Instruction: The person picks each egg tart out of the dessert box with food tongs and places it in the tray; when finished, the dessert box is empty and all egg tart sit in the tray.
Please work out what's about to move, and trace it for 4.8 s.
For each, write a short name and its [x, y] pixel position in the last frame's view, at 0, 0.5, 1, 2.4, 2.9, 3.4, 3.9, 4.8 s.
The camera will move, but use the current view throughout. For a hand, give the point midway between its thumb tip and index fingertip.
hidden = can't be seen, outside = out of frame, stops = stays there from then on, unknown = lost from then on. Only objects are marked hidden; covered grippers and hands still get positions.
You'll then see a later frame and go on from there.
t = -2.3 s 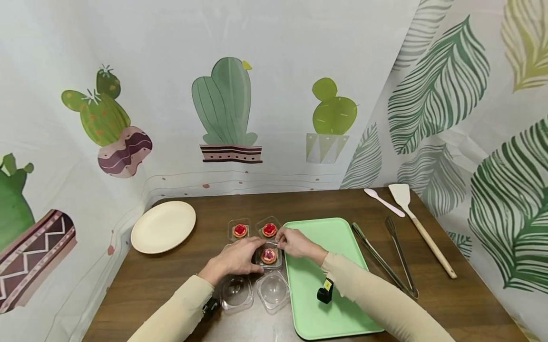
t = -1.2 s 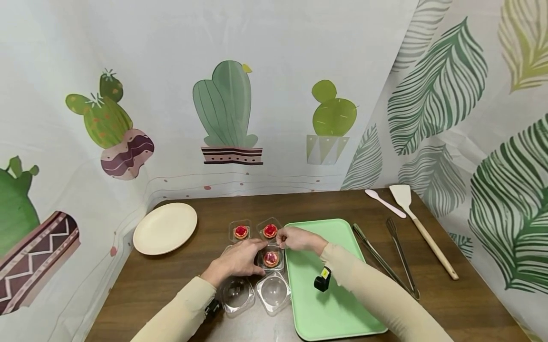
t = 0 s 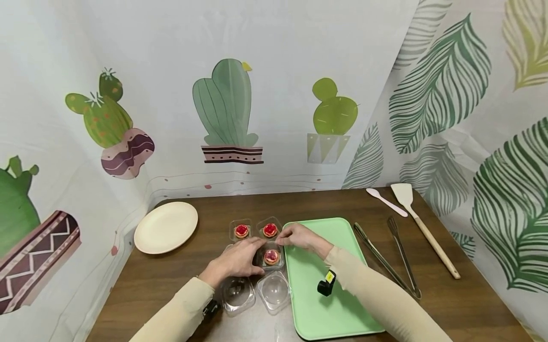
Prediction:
clear plastic dome lid: [271, 255] [271, 254] [271, 253] [271, 237] [271, 233] [272, 233] [272, 235] [273, 244]
right hand: [277, 244] [279, 244] [278, 243] [287, 233] [287, 234] [286, 243] [288, 250] [289, 256]

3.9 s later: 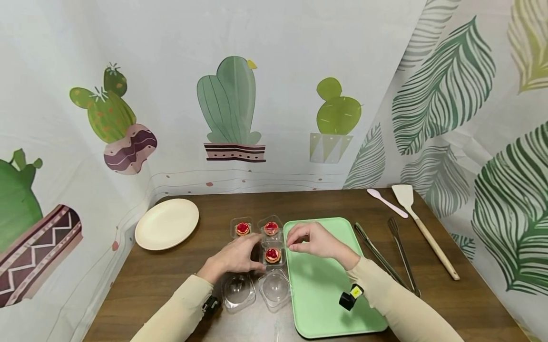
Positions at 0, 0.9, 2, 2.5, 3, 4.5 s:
clear plastic dome lid: [274, 234] [274, 242] [273, 242] [273, 243] [274, 251] [278, 312]
left hand: [266, 252] [272, 242] [272, 241] [273, 243] [273, 251] [275, 312]
right hand: [290, 248] [290, 254] [286, 237] [284, 241] [284, 249] [284, 310]

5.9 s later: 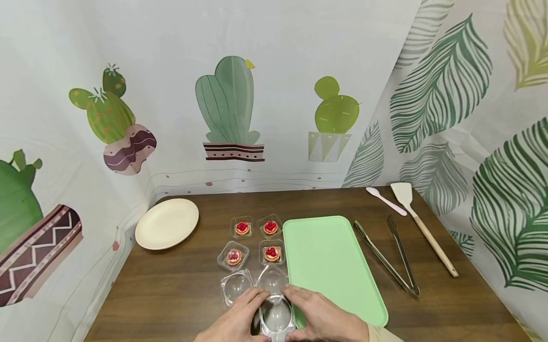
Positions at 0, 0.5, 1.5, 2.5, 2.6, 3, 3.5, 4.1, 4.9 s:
left hand: [272, 317] [271, 325] [271, 320] [267, 309] [266, 306] [258, 288] [241, 265] [232, 255] [233, 256]
right hand: [285, 315] [283, 320] [284, 318] [279, 295] [276, 292] [269, 274] [264, 253] [255, 245] [247, 244]

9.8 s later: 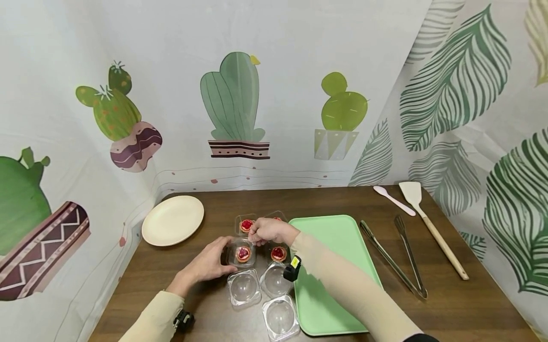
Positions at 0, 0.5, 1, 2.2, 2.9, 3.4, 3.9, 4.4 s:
clear plastic dome lid: [241, 251] [239, 247] [240, 244] [248, 229] [249, 230] [250, 234] [250, 235] [247, 238]
left hand: [237, 256] [236, 256] [237, 256] [238, 251] [238, 251] [239, 250] [243, 240] [247, 239]
right hand: [251, 243] [248, 242] [251, 237] [262, 233] [263, 241] [265, 246] stops

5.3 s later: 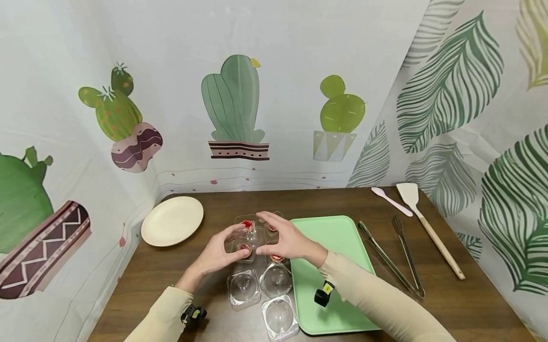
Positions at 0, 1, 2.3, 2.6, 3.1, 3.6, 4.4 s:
clear plastic dome lid: [246, 238] [246, 252] [245, 322] stops
left hand: [247, 239] [243, 252] [240, 325] [240, 322] [243, 322] [243, 320] [249, 293]
right hand: [256, 232] [252, 252] [252, 321] [251, 321] [253, 320] [253, 319] [279, 284]

